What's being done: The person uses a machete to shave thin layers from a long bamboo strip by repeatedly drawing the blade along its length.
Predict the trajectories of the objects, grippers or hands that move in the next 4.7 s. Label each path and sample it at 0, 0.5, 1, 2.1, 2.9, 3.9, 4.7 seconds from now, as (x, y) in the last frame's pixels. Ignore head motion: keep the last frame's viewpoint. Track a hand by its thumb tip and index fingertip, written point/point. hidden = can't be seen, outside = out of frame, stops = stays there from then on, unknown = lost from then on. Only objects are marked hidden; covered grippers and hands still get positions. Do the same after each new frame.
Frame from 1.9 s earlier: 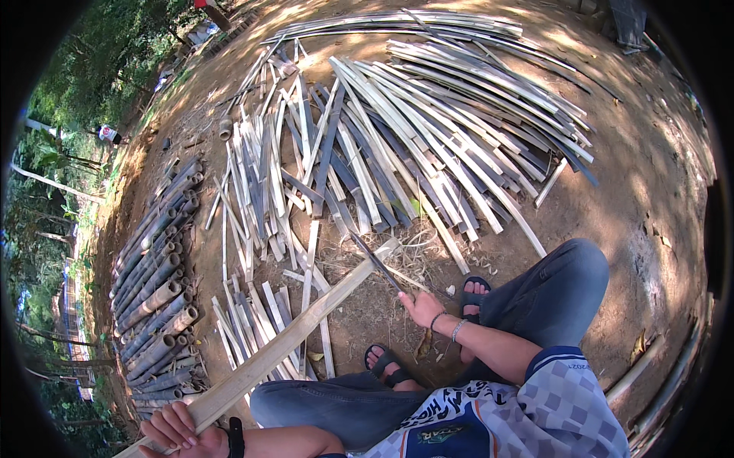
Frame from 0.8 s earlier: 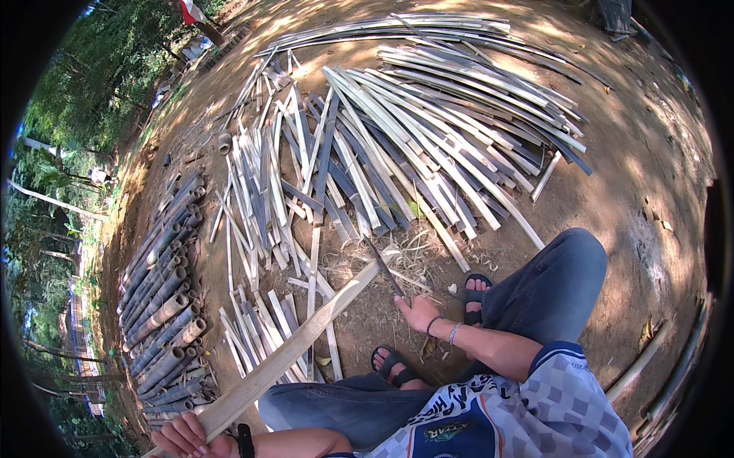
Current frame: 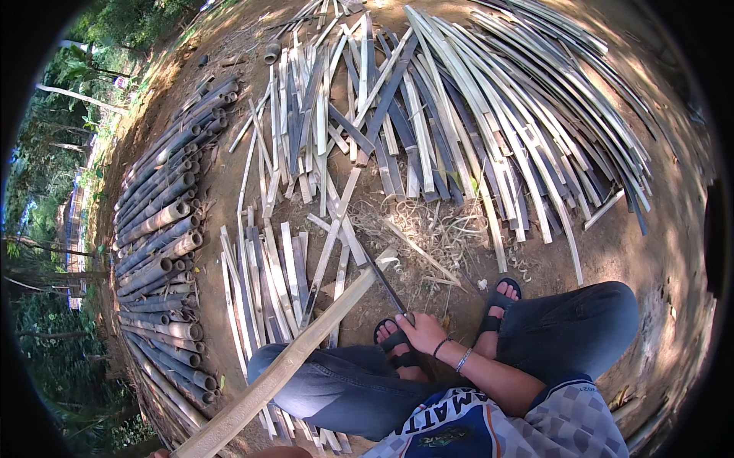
long bamboo strip: (291, 358) hidden hidden outside outside (269, 452) (275, 453)
dark-bladed machete: (389, 287) (392, 291) (397, 288) (383, 331) (389, 337) (368, 341) (347, 351)
right hand: (397, 318)/(411, 327) (408, 325)/(420, 327) (416, 331)/(426, 320) (403, 364)/(414, 350) (403, 356)/(416, 358) (393, 367)/(406, 365) (389, 374)/(400, 367)

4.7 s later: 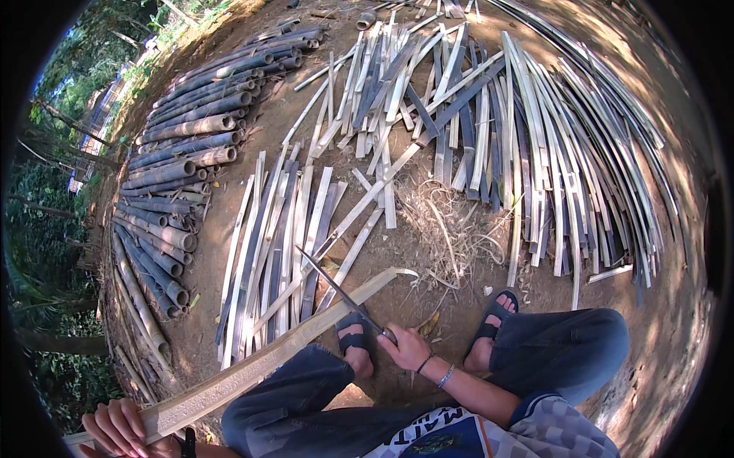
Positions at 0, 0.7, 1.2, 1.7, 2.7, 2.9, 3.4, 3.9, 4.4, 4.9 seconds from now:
long bamboo strip: (257, 366) (253, 365) (253, 364) (246, 354) (296, 371) (292, 369) (308, 361) (311, 357) (314, 354) (317, 351)
dark-bladed machete: (349, 300) (408, 295) (411, 299) (334, 308) (341, 321) (374, 297) (384, 292) (401, 291) (412, 294) (397, 295)
right hand: (382, 336)/(391, 335) (412, 323)/(422, 331) (411, 328)/(419, 335) (371, 349)/(380, 345) (384, 360)/(391, 362) (397, 338)/(404, 343) (400, 329)/(408, 337) (410, 320)/(417, 332) (412, 319)/(418, 332) (402, 324)/(407, 335)

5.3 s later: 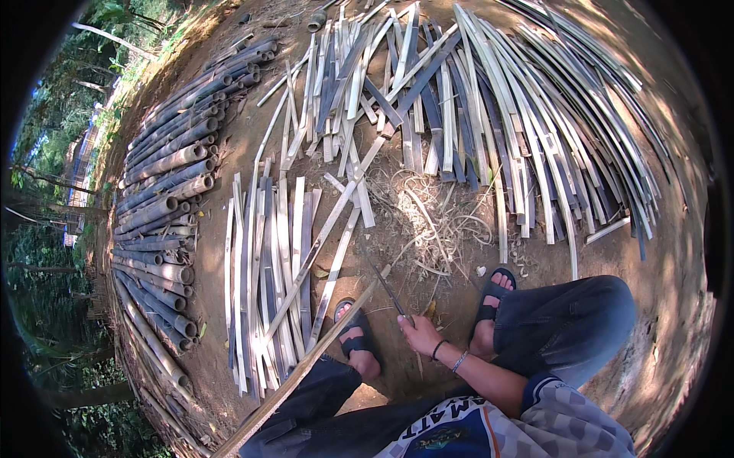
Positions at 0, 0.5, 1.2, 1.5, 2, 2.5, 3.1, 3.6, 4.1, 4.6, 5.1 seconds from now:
long bamboo strip: (303, 368) (288, 370) (290, 372) (290, 374) (280, 382) (274, 384) (238, 378) (244, 381) (259, 371) (263, 365) (264, 363)
dark-bladed machete: (390, 293) (376, 302) (381, 295) (394, 289) (405, 289) (400, 290) (318, 319) (322, 325) (309, 337) (324, 319) (364, 298)
right hand: (398, 321)/(408, 332) (393, 327)/(404, 336) (398, 322)/(408, 331) (399, 322)/(409, 329) (408, 315)/(417, 326) (404, 316)/(413, 325) (356, 364)/(368, 358) (357, 367)/(368, 362) (357, 370)/(366, 362) (364, 356)/(373, 350) (375, 337)/(385, 335)

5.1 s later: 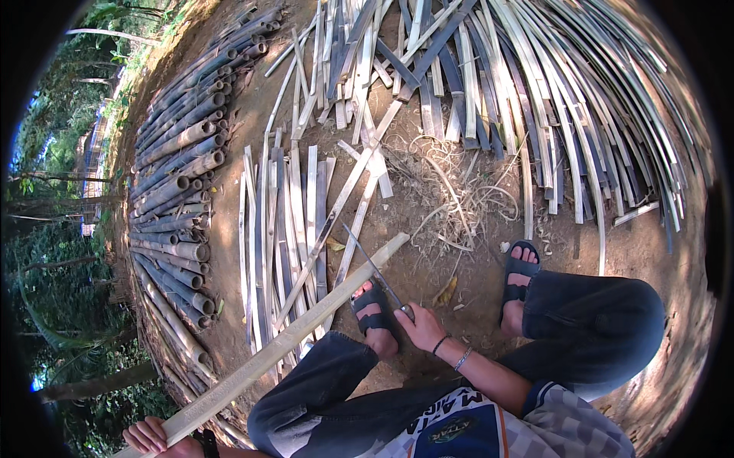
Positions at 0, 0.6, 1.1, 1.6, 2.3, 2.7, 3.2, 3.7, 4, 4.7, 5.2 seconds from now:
long bamboo strip: (274, 350) (275, 348) (272, 349) (273, 345) (277, 329) (272, 336) (269, 336) (261, 337) (257, 339) stops
dark-bladed machete: (380, 276) (362, 284) (347, 293) (353, 292) (366, 283) (364, 284) (376, 276) (407, 262) (388, 270) (376, 276) (410, 260)
right hand: (391, 319)/(401, 315) (386, 329)/(398, 325) (389, 329)/(401, 324) (397, 320)/(406, 318) (395, 318)/(404, 316) (394, 318)/(404, 314) (404, 309)/(416, 306) (414, 301)/(426, 304) (412, 307)/(422, 308) (407, 310)/(417, 311) (417, 296)/(427, 302)

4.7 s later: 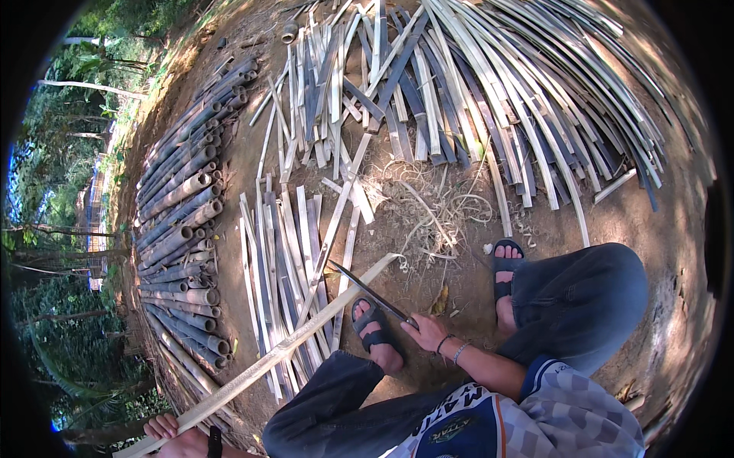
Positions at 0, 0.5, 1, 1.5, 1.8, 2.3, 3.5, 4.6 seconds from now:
long bamboo strip: (267, 361) (263, 361) (265, 359) (260, 366) (257, 362) (258, 373) (187, 385) (222, 239)
dark-bladed machete: (373, 294) (402, 276) (390, 282) (368, 297) (402, 285) (389, 291) (392, 280) (412, 265)
left hand: (139, 448)/(156, 436) (137, 441)/(156, 427) (136, 446)/(154, 430) (141, 452)/(155, 435) (137, 445)/(153, 428) outside/(159, 447) (91, 415)/(115, 412) (74, 193)/(95, 200)
right hand: (405, 321)/(416, 322) (413, 308)/(425, 313) (403, 318)/(416, 318) (396, 328)/(409, 325) (409, 315)/(421, 319) (401, 320)/(414, 325) (414, 298)/(425, 310) (428, 283)/(434, 299)

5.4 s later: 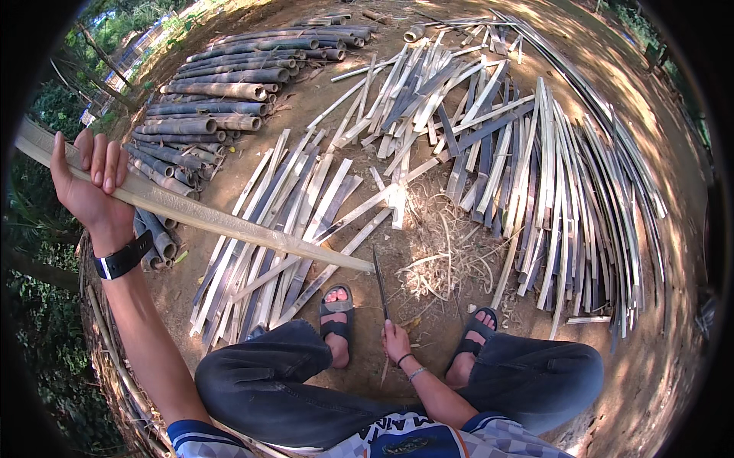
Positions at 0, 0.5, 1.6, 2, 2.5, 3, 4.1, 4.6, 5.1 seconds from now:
long bamboo strip: (201, 216) (208, 205) (207, 210) (212, 207) (201, 207) (192, 206) stops
dark-bladed machete: (381, 290) (385, 288) (378, 295) (390, 275) (394, 276) (395, 275) (379, 297) (377, 298) (377, 292)
left hand: (65, 134)/(83, 166) (66, 107)/(80, 151) (60, 108)/(78, 149) (57, 104)/(79, 145) (55, 104)/(78, 150) (57, 105)/(79, 153) (60, 104)/(80, 147) (52, 113)/(79, 156) (52, 112)/(74, 153)

